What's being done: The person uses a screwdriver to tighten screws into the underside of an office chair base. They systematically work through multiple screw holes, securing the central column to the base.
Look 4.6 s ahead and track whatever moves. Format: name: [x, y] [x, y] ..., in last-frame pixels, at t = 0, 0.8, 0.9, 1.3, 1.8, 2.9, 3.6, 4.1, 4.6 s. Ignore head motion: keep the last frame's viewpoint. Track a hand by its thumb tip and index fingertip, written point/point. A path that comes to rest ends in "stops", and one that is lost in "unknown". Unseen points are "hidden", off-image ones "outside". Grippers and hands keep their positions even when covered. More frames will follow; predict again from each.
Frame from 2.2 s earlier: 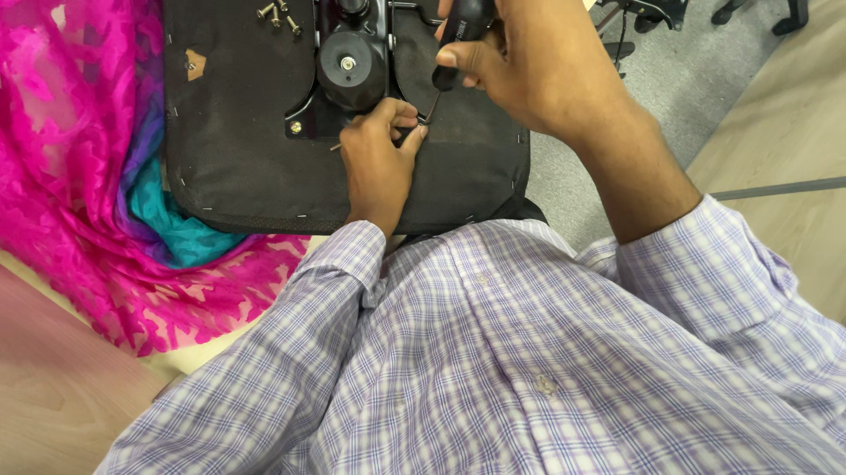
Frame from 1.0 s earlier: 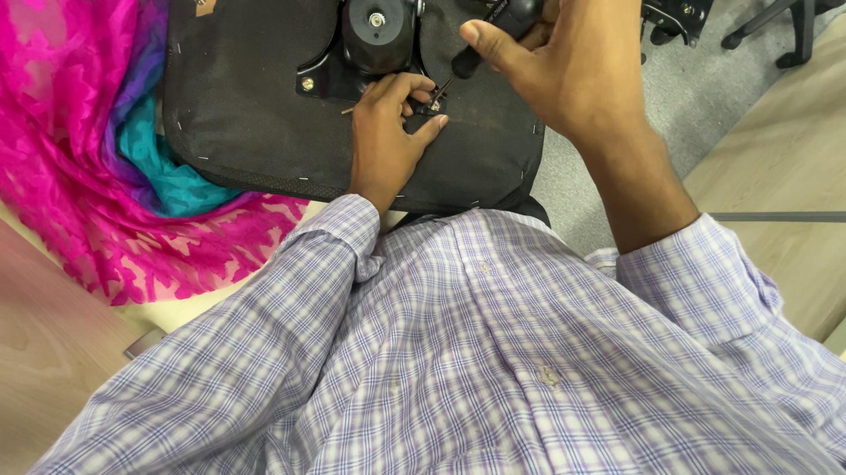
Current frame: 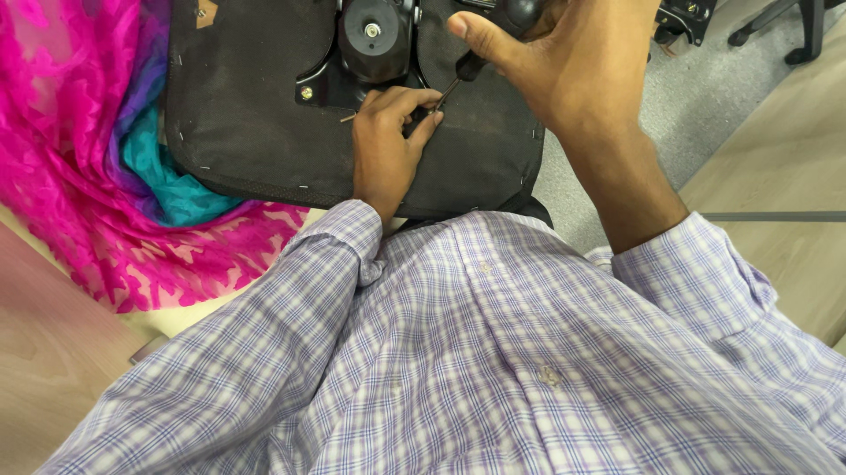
right hand: [468, 29]/[533, 47] [468, 28]/[496, 17] [476, 26]/[510, 31] [447, 22]/[494, 11] [456, 20]/[490, 23] outside outside outside [486, 40]/[491, 19]

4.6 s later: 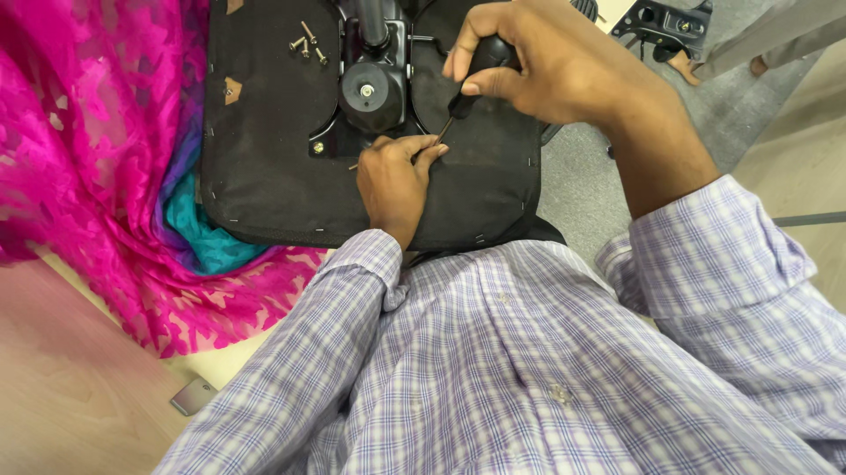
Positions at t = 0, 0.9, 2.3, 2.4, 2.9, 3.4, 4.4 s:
black-handled screwdriver: [469, 92] [451, 104] [453, 106] [452, 104] [469, 99] [465, 115] [460, 109]
right hand: [459, 88]/[461, 70] [443, 112]/[444, 85] [443, 108]/[448, 91] [447, 105]/[450, 88] [472, 97]/[478, 87] [468, 107]/[470, 102] [480, 110]/[461, 103]

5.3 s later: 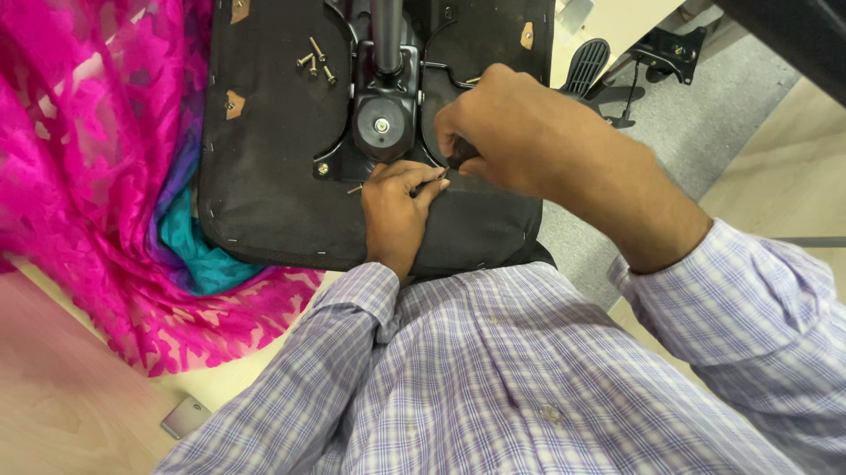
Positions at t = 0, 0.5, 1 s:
right hand: [463, 173]/[451, 146] [439, 127]/[458, 140] [401, 75]/[451, 131]

